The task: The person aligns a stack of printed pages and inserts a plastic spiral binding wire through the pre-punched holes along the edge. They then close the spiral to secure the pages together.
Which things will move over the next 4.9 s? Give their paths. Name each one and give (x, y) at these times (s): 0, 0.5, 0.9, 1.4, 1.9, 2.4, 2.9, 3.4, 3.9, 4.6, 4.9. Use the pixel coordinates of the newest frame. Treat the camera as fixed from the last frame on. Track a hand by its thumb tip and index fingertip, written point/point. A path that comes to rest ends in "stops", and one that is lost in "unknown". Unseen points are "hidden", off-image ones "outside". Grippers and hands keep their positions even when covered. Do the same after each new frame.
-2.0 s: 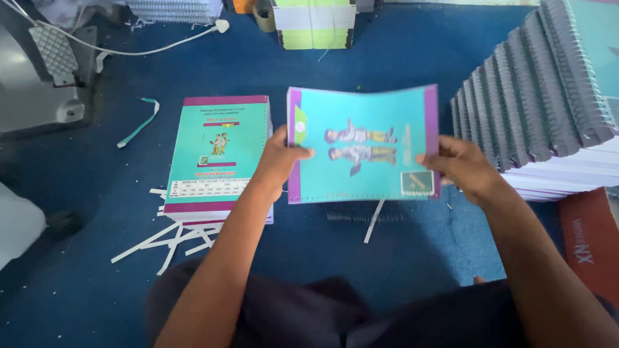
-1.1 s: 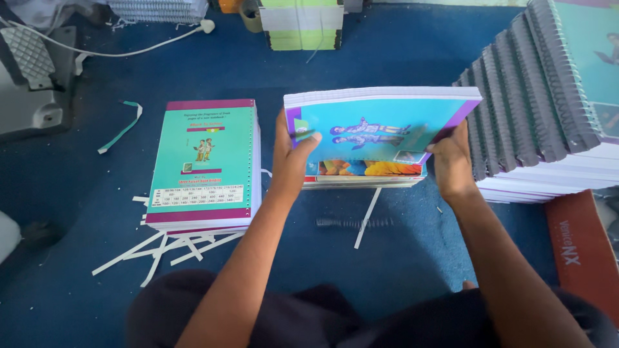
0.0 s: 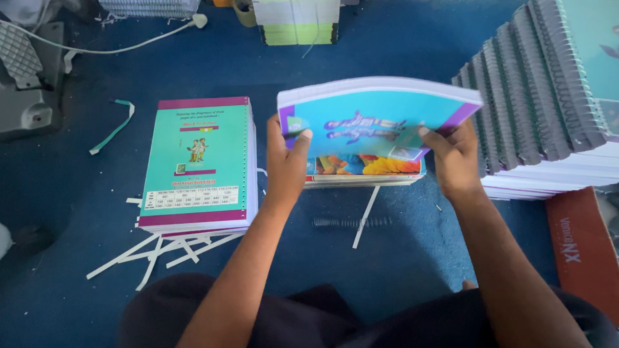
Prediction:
teal and purple punched notebook (stack of pages): (375, 120) (371, 126) (373, 126) (372, 126) (378, 120) (374, 122) (374, 121) (354, 151) (363, 140) (346, 131) (349, 137)
left hand: (307, 134)/(296, 115) (307, 134)/(297, 115) (309, 134)/(298, 117) (308, 132)/(294, 115) (306, 135)/(300, 121) (309, 137)/(298, 120) (310, 136)/(302, 120) (303, 145)/(303, 139) (267, 120)/(295, 131) (313, 145)/(300, 132) (309, 143)/(300, 125)
right hand: (423, 133)/(430, 111) (481, 94)/(454, 96) (462, 93)/(448, 91) (434, 125)/(435, 105) (421, 135)/(429, 117) (411, 143)/(417, 123) (415, 143)/(418, 129) (404, 162)/(405, 151) (417, 151)/(411, 144) (388, 161)/(393, 139) (462, 121)/(406, 133)

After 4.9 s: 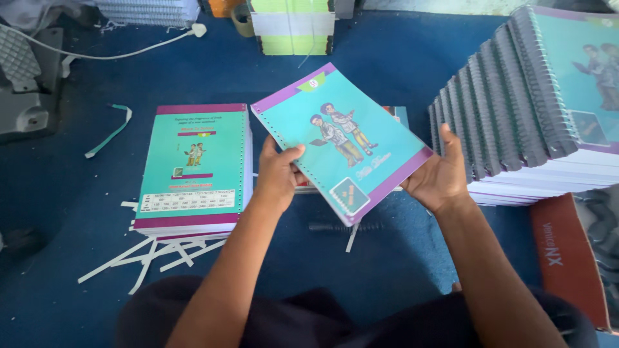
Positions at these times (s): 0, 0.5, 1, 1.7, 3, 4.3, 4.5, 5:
teal and purple punched notebook (stack of pages): (340, 140) (342, 146) (345, 119) (369, 110) (372, 116) (370, 117) (370, 118) (366, 122)
left hand: (302, 146)/(293, 129) (296, 145)/(293, 121) (300, 129)/(297, 93) (315, 122)/(310, 90) (322, 121)/(309, 98) (321, 126)/(312, 109) (321, 127)/(312, 112) (322, 130)/(315, 109)
right hand: (447, 126)/(395, 137) (402, 147)/(388, 143) (380, 153)/(392, 128) (383, 146)/(397, 121) (391, 142)/(400, 116) stops

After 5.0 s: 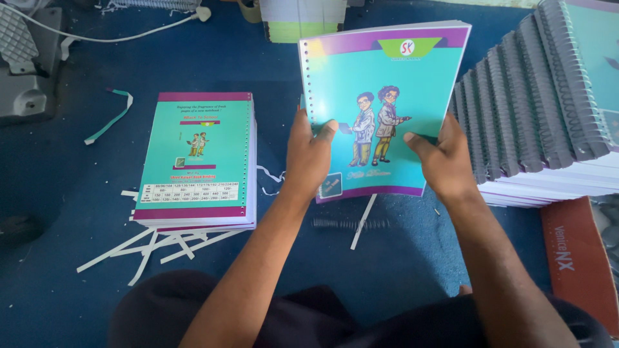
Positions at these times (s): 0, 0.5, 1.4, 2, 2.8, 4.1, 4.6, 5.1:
teal and purple punched notebook (stack of pages): (379, 116) (380, 116) (394, 109) (385, 100) (364, 135) (365, 145) stops
left hand: (333, 124)/(325, 102) (339, 130)/(335, 117) (339, 123)/(330, 100) (336, 122)/(325, 102) (351, 164)/(347, 154) (360, 170)/(354, 164) (362, 205)/(351, 193) (376, 230)/(363, 216)
right hand: (407, 134)/(411, 112) (415, 135)/(421, 113) (410, 135)/(424, 106) (414, 120)/(424, 94) (383, 112)/(373, 72) (374, 122)/(351, 85) (377, 116)/(360, 101) (402, 127)/(395, 100)

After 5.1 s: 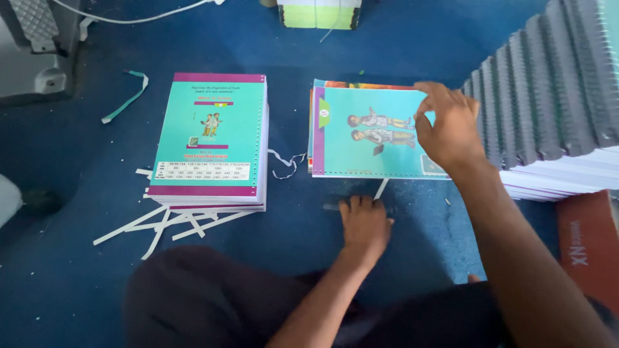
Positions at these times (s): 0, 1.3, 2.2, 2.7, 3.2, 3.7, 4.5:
clear plastic spiral binding coil: (360, 208) (317, 200) (310, 191) (307, 193) (309, 191) (308, 193) (301, 198)
left hand: (389, 220)/(377, 206) (302, 217)/(305, 184) (319, 168)/(312, 172) (319, 170)/(314, 173) (318, 168)/(314, 172) (319, 170)/(315, 175) (319, 168)/(321, 182)
right hand: (424, 118)/(419, 90) (338, 200)/(332, 197) (329, 192)/(323, 189) (328, 192)/(322, 189) (326, 190)/(320, 189) (320, 190)/(315, 186) (322, 184)/(315, 186)

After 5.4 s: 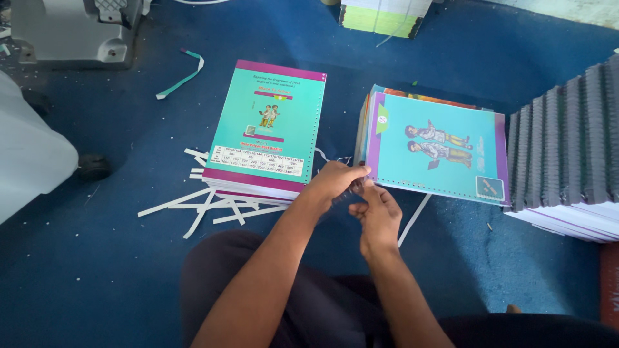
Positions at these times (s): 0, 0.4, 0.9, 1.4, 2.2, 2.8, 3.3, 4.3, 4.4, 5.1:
right hand: (369, 183)/(361, 188) (372, 185)/(366, 191) (371, 183)/(367, 192) (374, 184)/(371, 191) (372, 183)/(360, 189) (371, 180)/(357, 189) (384, 173)/(362, 197) (379, 190)/(368, 193) stops

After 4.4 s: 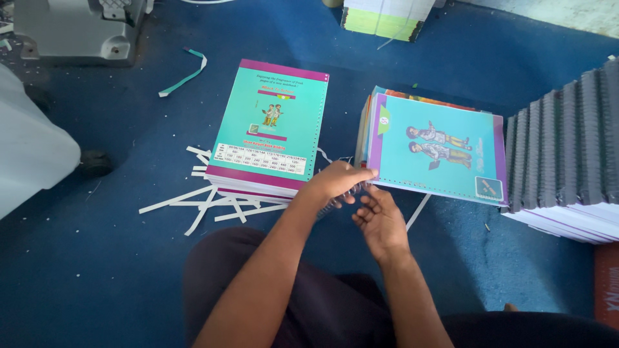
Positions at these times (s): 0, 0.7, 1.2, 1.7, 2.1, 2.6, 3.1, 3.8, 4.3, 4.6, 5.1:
clear plastic spiral binding coil: (340, 201) (342, 196) (347, 191) (358, 177) (355, 188) (358, 185) (361, 176) (360, 177) (358, 187) (359, 190) (353, 194)
left hand: (374, 174)/(362, 187) (361, 171)/(355, 179) (360, 180)/(356, 172) (367, 189)/(365, 166) (366, 178)/(355, 172) (366, 176)/(356, 167) (364, 182)/(357, 161) (362, 192)/(360, 164) (367, 177)/(365, 171) (373, 173)/(370, 183) (371, 169)/(371, 182)

